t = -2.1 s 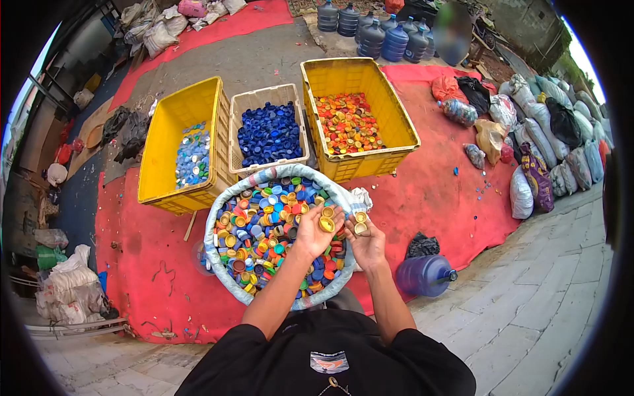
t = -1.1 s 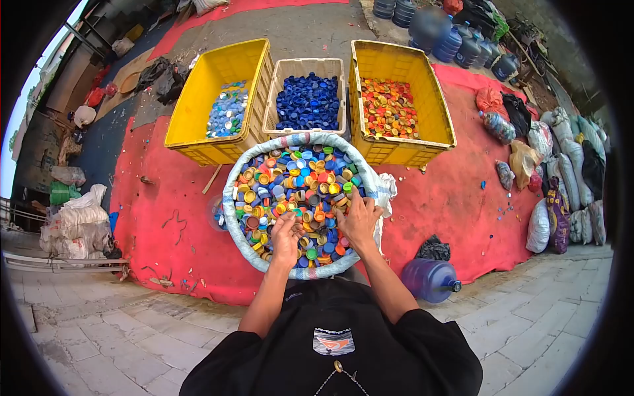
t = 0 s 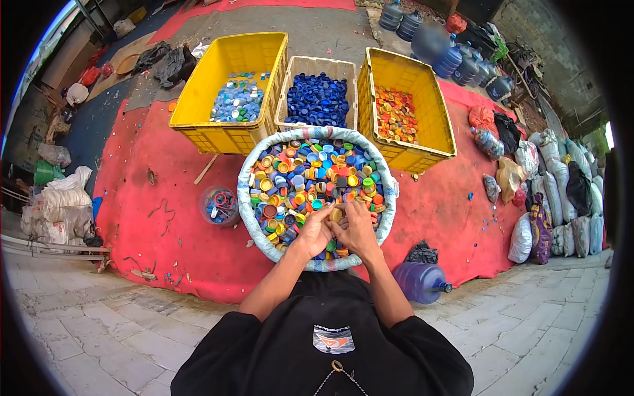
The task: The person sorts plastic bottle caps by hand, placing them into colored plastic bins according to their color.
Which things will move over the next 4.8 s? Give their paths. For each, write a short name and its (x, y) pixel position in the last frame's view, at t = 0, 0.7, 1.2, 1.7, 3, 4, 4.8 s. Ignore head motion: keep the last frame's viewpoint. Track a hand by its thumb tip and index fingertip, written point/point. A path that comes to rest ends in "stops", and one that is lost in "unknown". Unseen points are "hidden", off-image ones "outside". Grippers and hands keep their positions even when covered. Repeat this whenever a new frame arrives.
left hand: (330, 204)/(341, 204) (302, 204)/(308, 202) (293, 212)/(293, 211) (299, 210)/(297, 210) (296, 215)/(296, 217) (311, 207)/(300, 212) (279, 216)/(280, 215)
right hand: (332, 223)/(342, 207) (355, 206)/(359, 192) (355, 200)/(357, 187) (357, 201)/(358, 191) (346, 205)/(353, 204) (363, 218)/(362, 218) (322, 222)/(324, 216)

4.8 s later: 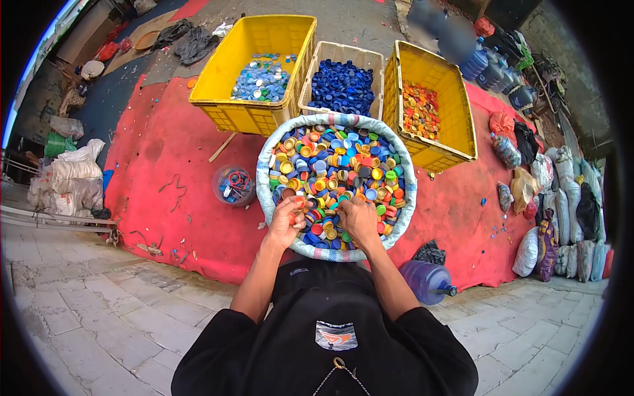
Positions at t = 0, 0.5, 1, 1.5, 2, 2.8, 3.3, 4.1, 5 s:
orange bottle caps: (295, 210) (320, 213) (388, 218) hidden hidden hidden hidden hidden hidden
orange bottle caps: (377, 216) (376, 214) (411, 234) hidden hidden hidden hidden hidden hidden
left hand: (299, 201)/(300, 200) (317, 202)/(328, 200) (386, 202)/(397, 207) (426, 85)/(416, 94) (312, 193)/(325, 206) (305, 217)/(303, 215) (312, 232)/(310, 216) (310, 224)/(308, 214) (304, 227)/(295, 219)
right hand: (342, 211)/(345, 205) (379, 214)/(378, 207) (428, 226)/(417, 219) (479, 149)/(477, 143) (392, 226)/(399, 213) (364, 203)/(370, 187) (357, 196)/(364, 184) (341, 220)/(342, 211) (319, 215)/(317, 211)

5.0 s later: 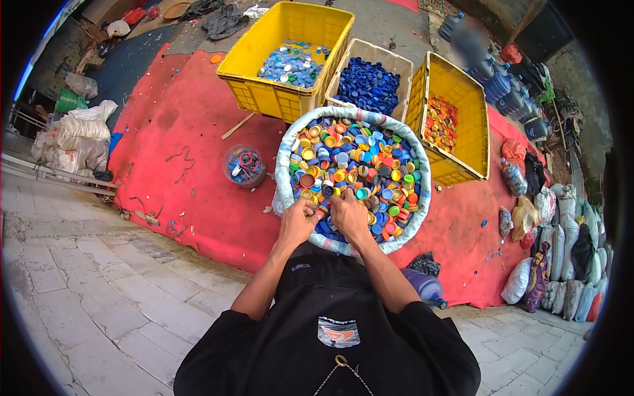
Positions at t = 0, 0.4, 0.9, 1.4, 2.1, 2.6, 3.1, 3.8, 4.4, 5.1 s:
red bottle caps: (317, 211) (322, 212) (332, 215) (343, 218) (393, 214) hidden hidden hidden hidden hidden
red and orange bottle caps: hidden (357, 205) (365, 224) (373, 225) (420, 226) hidden hidden hidden hidden hidden
left hand: (320, 216)/(312, 206) (325, 219)/(316, 207) (335, 216)/(331, 206) (349, 195)/(355, 198) (401, 205)/(408, 201) (465, 98)/(449, 102) (340, 176)/(342, 175) (355, 204)/(354, 201) (403, 205)/(407, 190) (408, 200)/(414, 188)
right hand: (336, 205)/(334, 202) (357, 202)/(358, 201) (368, 217)/(365, 212) (377, 209)/(375, 206) (420, 238)/(423, 213) (483, 160)/(487, 158) (408, 213)/(419, 202) (404, 200)/(420, 191) (428, 238)/(428, 235) (414, 240)/(415, 242)

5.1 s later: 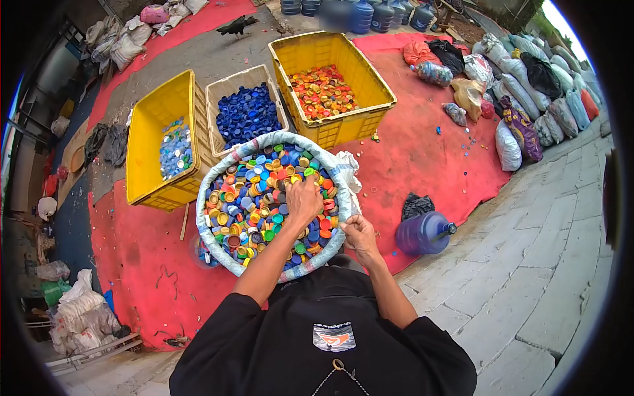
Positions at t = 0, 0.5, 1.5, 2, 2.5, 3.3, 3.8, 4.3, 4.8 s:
red and orange bottle caps: hidden hidden (357, 224) (364, 234) (369, 237) (405, 215) (405, 179) hidden hidden
orange bottle caps: hidden (265, 223) hidden hidden (322, 211) (378, 203) (376, 175) hidden hidden
left hand: (317, 193)/(314, 179) (259, 212)/(264, 213) (320, 238)/(315, 230) (323, 240)/(326, 227) (328, 214)/(330, 212) (377, 190)/(384, 192) (369, 163)/(378, 166) (342, 70)/(348, 86) (310, 149)/(322, 159)
right hand: (342, 223)/(346, 224) (328, 226)/(332, 214) (358, 217)/(349, 208) (372, 228)/(359, 216) (375, 232)/(367, 220) (412, 215)/(406, 205) (411, 179)/(404, 171) (406, 100)/(399, 91) (387, 196)/(383, 188)

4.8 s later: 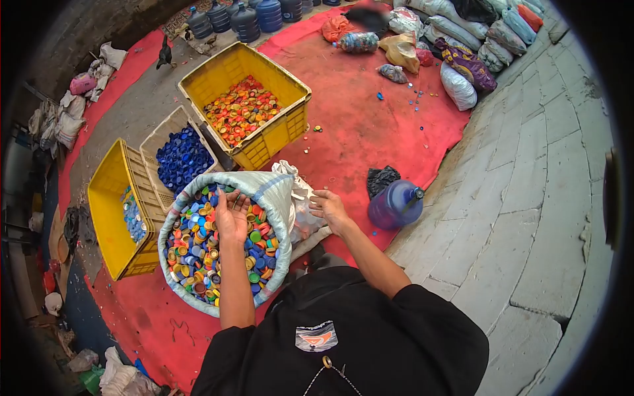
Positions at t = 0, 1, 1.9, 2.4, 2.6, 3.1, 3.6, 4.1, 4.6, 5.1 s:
orange bottle caps: hidden hidden hidden hidden hidden (233, 269) (230, 281) (233, 284) (222, 294) (202, 301)
left hand: (218, 191)/(232, 196) (194, 293)/(208, 293) (190, 284)/(203, 284) (204, 275)/(214, 273) (209, 272)/(220, 272) (225, 265)/(232, 259) (223, 275)/(235, 274) (223, 280)/(232, 280) (215, 288)/(217, 284) (191, 293)/(191, 290)
right hand: (316, 201)/(311, 193) (258, 237)/(261, 229) (249, 219)/(247, 207) (249, 219)/(247, 202) (251, 218)/(250, 204) (235, 274)/(223, 248) (236, 285)/(220, 266) (239, 289)/(224, 273) (241, 267)/(236, 256) (253, 261)/(248, 254)

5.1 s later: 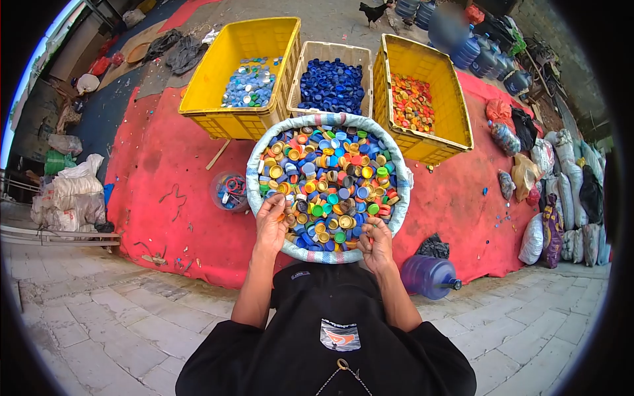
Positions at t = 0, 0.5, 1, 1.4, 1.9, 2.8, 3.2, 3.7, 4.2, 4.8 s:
orange bottle caps: (282, 216) (266, 220) (276, 214) hidden hidden hidden hidden hidden (354, 185) (429, 226)
red bottle caps: (371, 240) (359, 235) hidden hidden hidden (367, 224) (383, 234) (369, 249) (386, 245) (454, 233)
left hand: (282, 200)/(282, 197) (261, 202)/(262, 203) (271, 193)/(273, 202) (284, 191)/(283, 197) (277, 208)/(279, 212) (335, 165)/(329, 160) (351, 154)/(353, 144) (350, 150)/(350, 145) (357, 164)/(364, 169) (439, 209)/(441, 209)
right hand: (368, 228)/(369, 220) (355, 229)/(357, 212) (358, 211)/(355, 212) (357, 186)/(363, 187) (352, 164)/(360, 151) (378, 216)/(366, 207) (391, 231)/(385, 217) (376, 247)/(373, 231) (393, 247)/(393, 232) (459, 222)/(456, 217)

